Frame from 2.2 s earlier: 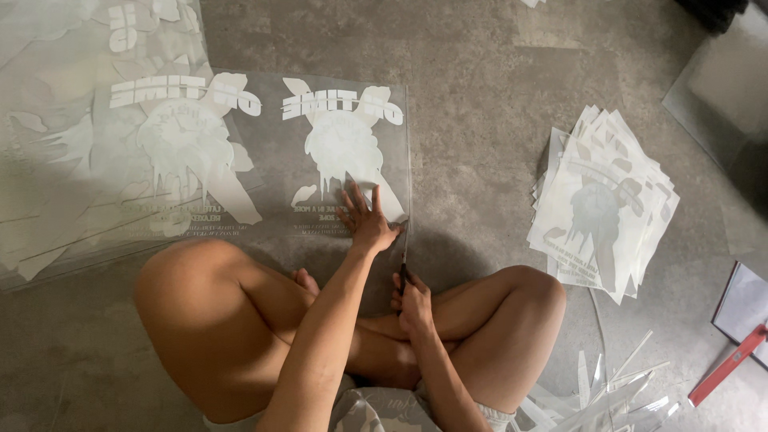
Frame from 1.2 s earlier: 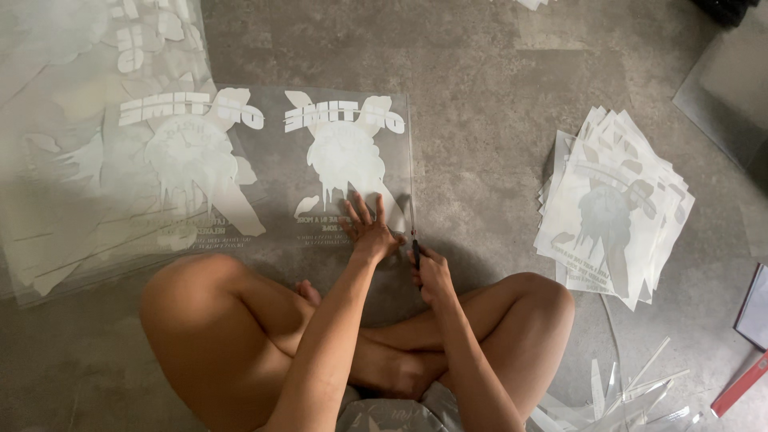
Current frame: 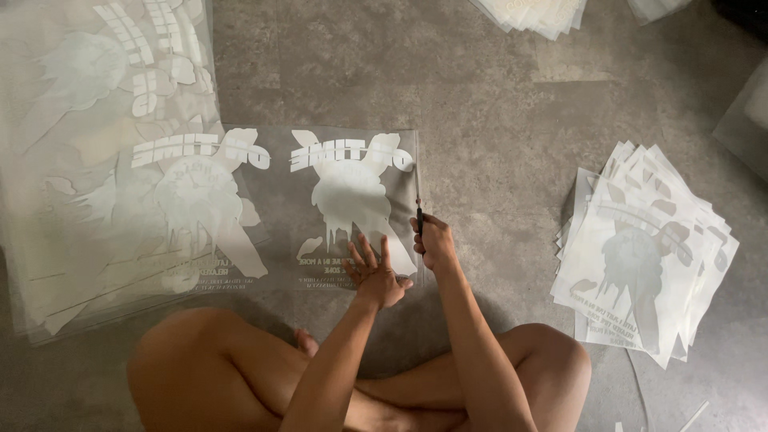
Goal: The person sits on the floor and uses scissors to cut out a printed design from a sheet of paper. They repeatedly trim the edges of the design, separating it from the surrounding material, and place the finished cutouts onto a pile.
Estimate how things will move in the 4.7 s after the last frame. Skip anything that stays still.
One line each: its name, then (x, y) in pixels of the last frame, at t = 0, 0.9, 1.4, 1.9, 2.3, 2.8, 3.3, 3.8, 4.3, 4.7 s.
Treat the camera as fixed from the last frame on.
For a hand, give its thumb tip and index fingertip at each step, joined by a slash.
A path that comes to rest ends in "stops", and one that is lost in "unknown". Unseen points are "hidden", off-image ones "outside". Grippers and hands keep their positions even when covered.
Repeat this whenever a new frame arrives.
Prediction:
black-handled scissors: (419, 206) (418, 171) (418, 171) (418, 164) (446, 139) (448, 105) (437, 140) (510, 230) (493, 187) (454, 99)
clear film with white ON TIME print: (197, 205) (197, 207) (197, 207) (196, 204) (196, 204) (197, 196) (204, 192) (204, 201) (201, 196) (204, 190)
thin clear film strip: (424, 246) (424, 246) (424, 246) (424, 246) (424, 246) (431, 199) (430, 208) (466, 258) (451, 234) (451, 212)
right hand: (412, 220)/(412, 217) (415, 185)/(417, 187) (415, 184)/(414, 184) (413, 177)/(412, 173) (431, 159)/(449, 149) (443, 116)/(450, 116) (436, 159)/(448, 140) (509, 252)/(519, 236) (489, 206)/(500, 195) (455, 116)/(462, 110)

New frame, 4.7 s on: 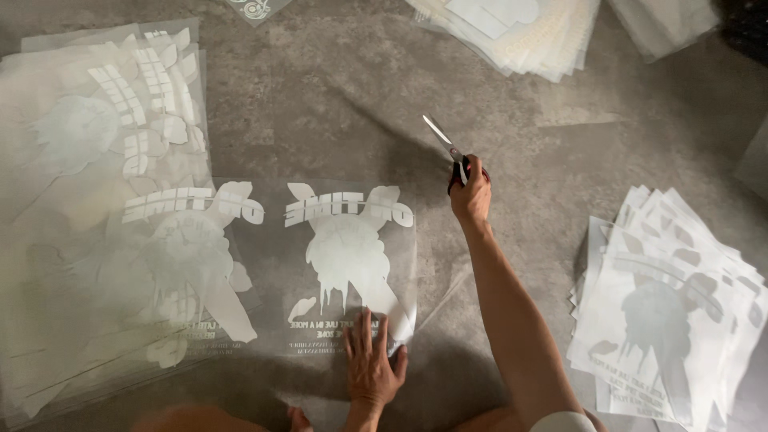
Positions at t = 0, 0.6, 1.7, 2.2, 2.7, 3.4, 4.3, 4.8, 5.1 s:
black-handled scissors: (455, 154) (481, 176) outside outside outside (393, 423) (382, 393) (385, 379) (382, 357)
clear film with white ON TIME print: (348, 264) (348, 262) (353, 250) (395, 257) (441, 250) (446, 254) stops
clear film with white ON TIME print: (190, 264) (190, 261) (194, 270) (237, 279) (287, 287) (291, 275) (289, 282) stops
thin clear film strip: (454, 286) (462, 277) outside hidden hidden hidden hidden hidden hidden
left hand: (406, 347)/(384, 315) (404, 346)/(385, 315) (402, 341)/(393, 319) (367, 335)/(334, 298) (379, 359)/(359, 310) (359, 331)/(362, 317) (373, 349)/(329, 318) (367, 355)/(314, 319) (372, 351)/(314, 317)
right hand: (456, 170)/(463, 164) (470, 197)/(483, 189) outside outside outside (401, 427)/(391, 431) (380, 408)/(383, 414) (384, 398)/(381, 389) (381, 372)/(382, 375)

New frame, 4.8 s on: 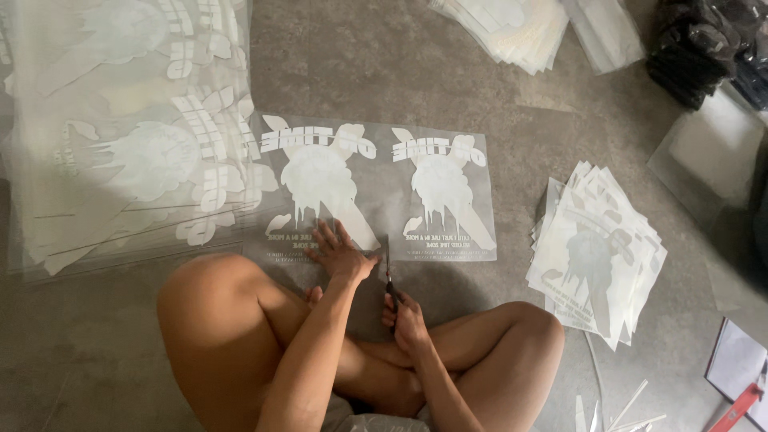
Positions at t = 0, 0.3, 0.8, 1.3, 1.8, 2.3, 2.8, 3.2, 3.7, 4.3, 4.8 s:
black-handled scissors: (389, 281) (390, 259) (389, 210) (390, 173) (398, 138) (460, 272) (508, 270) (504, 263) (500, 260) (498, 260) (493, 259)
clear film with white ON TIME print: (442, 192) (440, 193) (439, 191) (440, 191) (446, 189) (446, 189) (446, 189) (446, 189) (453, 186) (452, 166) (439, 174)
clear film with white ON TIME print: (316, 186) (314, 185) (318, 179) (321, 171) (322, 168) (328, 178) (337, 182) (349, 196) stops
left hand: (379, 255)/(335, 223) (383, 253)/(334, 222) (381, 252)/(334, 223) (382, 251)/(336, 221) (380, 249)/(336, 219) (384, 252)/(338, 220) (402, 245)/(390, 233) (414, 235)/(385, 204) (436, 246)/(412, 213) (429, 209)/(416, 211) (437, 217)/(411, 212)
right hand: (388, 295)/(385, 290) (389, 271)/(389, 273) (387, 223)/(392, 227) (388, 184)/(390, 187) (394, 149)/(392, 147) (454, 290)/(463, 274) (498, 284)/(502, 274) (494, 277)/(496, 267) (493, 273)/(493, 265) (492, 271)/(492, 263) (487, 271)/(487, 263)

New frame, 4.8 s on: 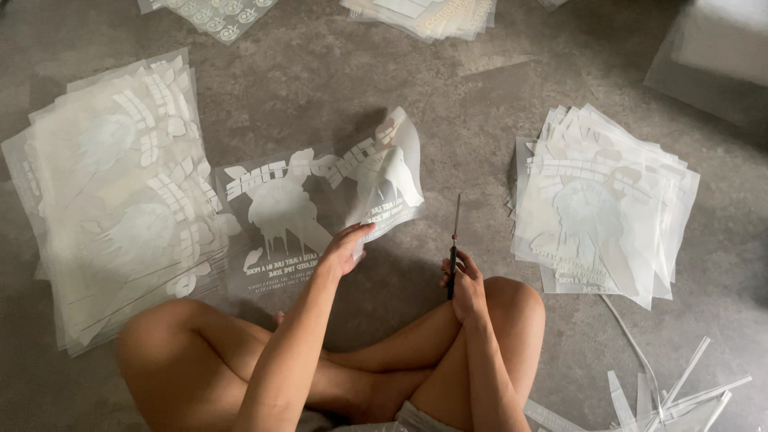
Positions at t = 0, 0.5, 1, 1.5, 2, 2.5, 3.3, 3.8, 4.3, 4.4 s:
black-handled scissors: (454, 246) (443, 270) (409, 287) (407, 273) (407, 274) (407, 274) (413, 267) (410, 260) stops
clear film with white ON TIME print: (382, 176) (353, 181) (347, 192) (341, 204) stops
left hand: (379, 220)/(366, 221) (355, 226)/(334, 236) (385, 231)/(381, 237) (395, 241)/(383, 247) (405, 245)/(393, 252) (404, 246)/(383, 252) (387, 246)/(340, 237) (388, 257)/(332, 241) (387, 247)/(331, 242) (386, 250)/(330, 242)
right hand: (446, 260)/(452, 251) (441, 274)/(433, 283) (407, 291)/(407, 300) (405, 280)/(404, 288) (404, 280)/(403, 286) (403, 282)/(405, 289) (408, 275)/(412, 269) (407, 269)/(411, 262) stops

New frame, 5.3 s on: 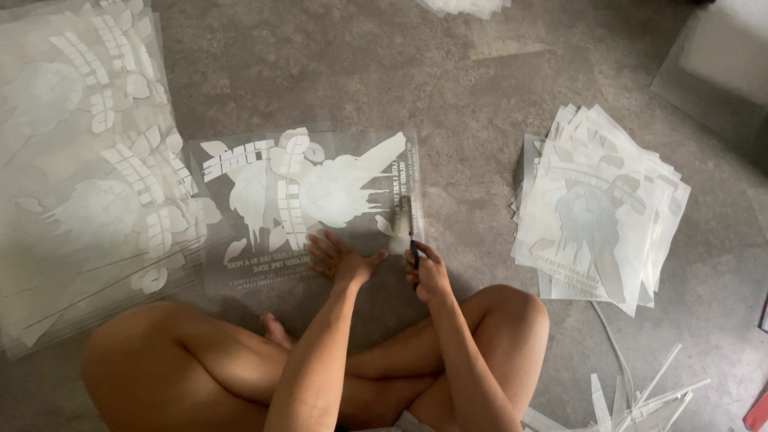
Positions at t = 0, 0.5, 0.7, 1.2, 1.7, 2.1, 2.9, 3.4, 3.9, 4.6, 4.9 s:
black-handled scissors: (413, 241) (414, 219) (413, 210) (409, 192) (408, 177) (414, 155) (586, 283) outside (424, 279) (620, 263) (693, 257)
clear film with white ON TIME print: (343, 192) (341, 194) (341, 192) (341, 194) (342, 193) (342, 192) (352, 180) (389, 164) (473, 214) (663, 212) (645, 190)
narrow film strip with small text: (419, 198) (419, 198) (419, 198) (419, 198) (419, 198) (419, 198) (531, 272) outside outside (582, 416) (582, 416)
left hand: (387, 252)/(325, 233) (389, 252)/(325, 233) (389, 251)/(326, 234) (389, 250)/(326, 233) (389, 249)/(326, 232) (389, 250)/(326, 232) (362, 239)/(338, 226) (369, 187)/(384, 173) (528, 208)/(558, 212) outside (641, 186)/(650, 185)
right hand: (407, 253)/(412, 243) (409, 230)/(414, 224) (407, 221)/(413, 214) (403, 199)/(408, 194) (403, 185)/(406, 180) (410, 163)/(411, 163) (561, 278)/(588, 275) (633, 418)/(633, 418) (443, 258)/(416, 264) (639, 223)/(644, 207) (653, 245)/(675, 247)

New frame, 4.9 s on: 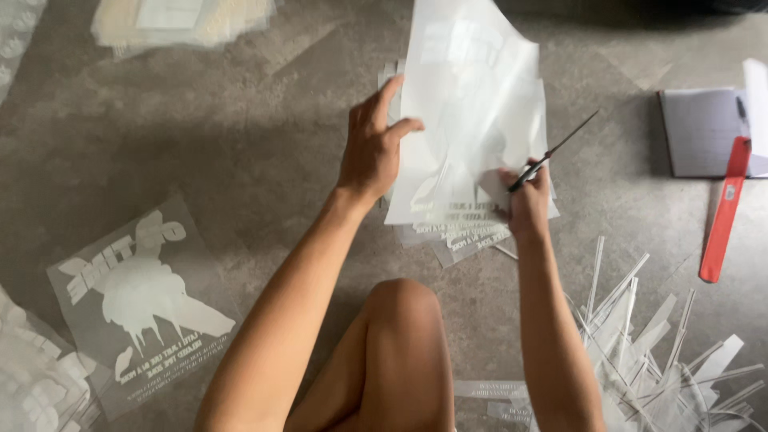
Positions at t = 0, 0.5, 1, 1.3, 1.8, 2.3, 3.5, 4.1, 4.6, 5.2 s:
black-handled scissors: (542, 161) (560, 161) (341, 266) (273, 350) (265, 381) (255, 375) (270, 369) (256, 349) (245, 332) (221, 305)
clear film with white ON TIME print: (468, 120) (468, 152) stops
clear film with white ON TIME print: (144, 305) (152, 299) (184, 280) (144, 318) (132, 330) (104, 353) (128, 338) stops
left hand: (414, 139)/(422, 134) (237, 256)/(236, 233) (206, 333)/(190, 320) (225, 341)/(196, 326) (228, 321)/(191, 317) (188, 332)/(188, 326) (232, 333)/(186, 331) (241, 334)/(196, 328) (239, 332)/(196, 327) (234, 334)/(194, 329)
right hand: (501, 169)/(527, 158) (531, 175)/(558, 164) (343, 296)/(329, 263) (275, 362)/(280, 359) (266, 382)/(274, 393) (263, 379)/(260, 385) (272, 381)/(268, 370) (250, 367)/(262, 350) (241, 347)/(251, 334) (217, 321)/(228, 312)

